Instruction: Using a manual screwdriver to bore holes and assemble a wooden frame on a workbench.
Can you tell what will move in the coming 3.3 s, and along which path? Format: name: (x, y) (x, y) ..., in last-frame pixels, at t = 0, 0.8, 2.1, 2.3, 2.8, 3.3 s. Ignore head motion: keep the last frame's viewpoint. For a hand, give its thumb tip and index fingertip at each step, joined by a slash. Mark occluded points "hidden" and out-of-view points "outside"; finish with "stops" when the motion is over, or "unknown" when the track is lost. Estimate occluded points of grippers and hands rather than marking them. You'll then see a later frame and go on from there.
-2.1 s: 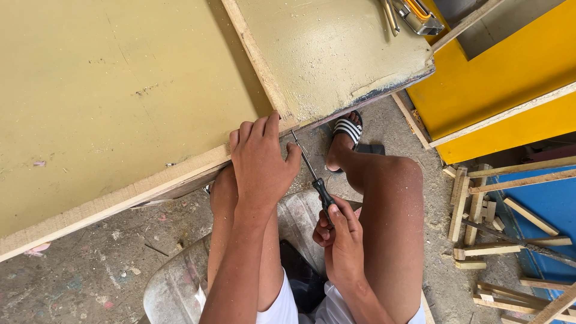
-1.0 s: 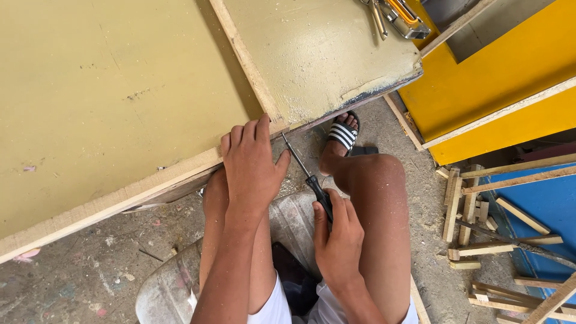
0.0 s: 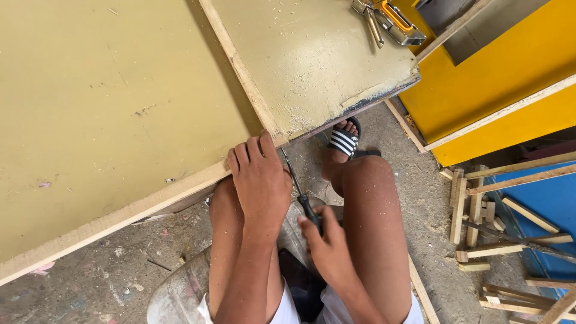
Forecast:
black-handled screwdriver: (303, 200) (315, 195) (306, 201) (315, 209) (350, 250) (320, 294)
light wooden frame: (270, 123) (271, 126) (272, 128) (276, 134) (280, 178) (277, 192)
left hand: (273, 167)/(266, 139) (282, 168)/(268, 145) (266, 154)/(270, 145) (273, 170)/(275, 152) (280, 209)/(277, 188) (284, 262)/(304, 250)
right hand: (304, 216)/(310, 224) (327, 225)/(337, 208) (323, 214)/(322, 243) (332, 221)/(320, 243) (358, 260)/(353, 247) (347, 314)/(334, 296)

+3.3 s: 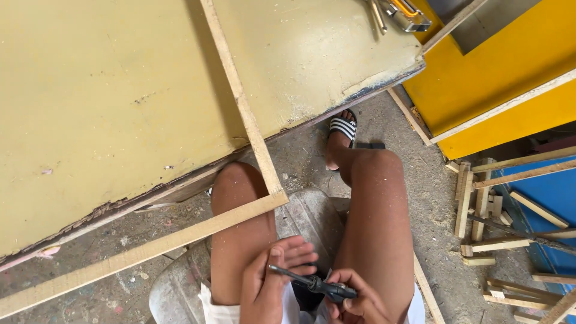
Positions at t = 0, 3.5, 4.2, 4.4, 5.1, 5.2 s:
black-handled screwdriver: (317, 284) (309, 260) (304, 263) (308, 261) (304, 261) (309, 260)
left hand: (279, 251)/(300, 239) (317, 258)/(317, 258) (296, 244)/(317, 247) (297, 247)/(316, 243) (299, 248)/(319, 245) (298, 248)/(315, 246)
right hand: (344, 304)/(331, 286) (330, 279)/(317, 288) (322, 282)/(309, 298) (329, 274)/(313, 292) unknown

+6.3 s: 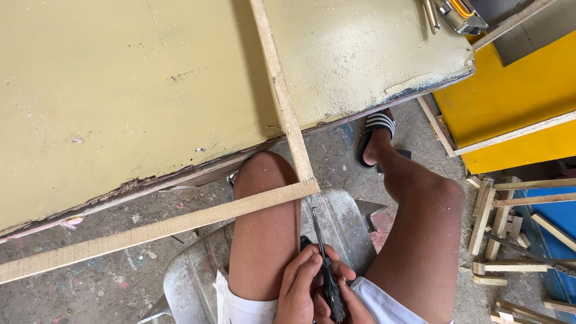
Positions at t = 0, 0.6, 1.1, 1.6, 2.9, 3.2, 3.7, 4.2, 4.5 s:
black-handled screwdriver: (327, 266) (331, 266) (331, 264) (331, 260) (331, 261) (332, 257) (326, 247) (322, 252) (323, 261)
light wooden frame: (304, 171) (304, 171) (304, 171) (304, 171) (304, 171) (294, 148) (297, 149) stops
left hand: (319, 258)/(337, 260) (328, 255)/(338, 255) (334, 256)/(337, 258) (336, 254)/(332, 252) (314, 251)/(304, 232) (305, 152)/(288, 173) (306, 145)/(291, 168) (303, 150)/(288, 171) (306, 150)/(288, 172)
right hand: (340, 276)/(326, 289) (346, 273)/(325, 290) (340, 292)/(338, 275) (348, 261)/(334, 303) (333, 281)/(335, 274) (329, 273)/(339, 268) (320, 246)/(332, 268) (323, 239)/(327, 272) (316, 240)/(313, 271)

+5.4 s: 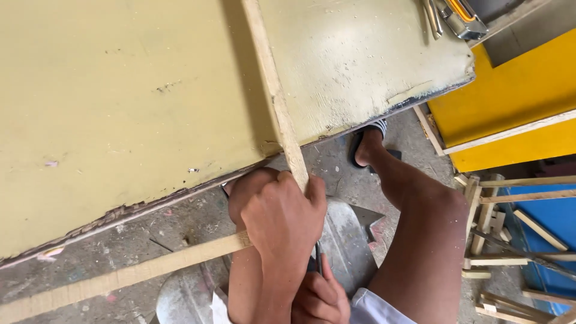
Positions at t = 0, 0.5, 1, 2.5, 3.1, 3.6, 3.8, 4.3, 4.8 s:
black-handled screwdriver: (319, 263) (326, 266) (319, 251) (333, 306) (325, 290) (330, 297) (326, 289) (325, 290) (327, 294)
light wooden frame: (299, 173) (298, 176) (298, 172) (310, 207) (310, 207) (306, 201) (306, 204) (304, 206) (307, 210)
left hand: (309, 177)/(291, 202) (316, 174)/(286, 200) (315, 174)/(292, 200) (311, 250)/(311, 255) outside (342, 312)/outside (353, 300)/outside (352, 291)/(340, 303) (353, 294)/(344, 308)
right hand: (318, 252)/(333, 296) (317, 268)/(324, 277) (316, 258)/(324, 281) (321, 266)/(319, 278) (347, 222)/(333, 224) (283, 132)/(275, 147) (284, 130)/(277, 149) (286, 129)/(274, 148) (288, 135)/(278, 153)

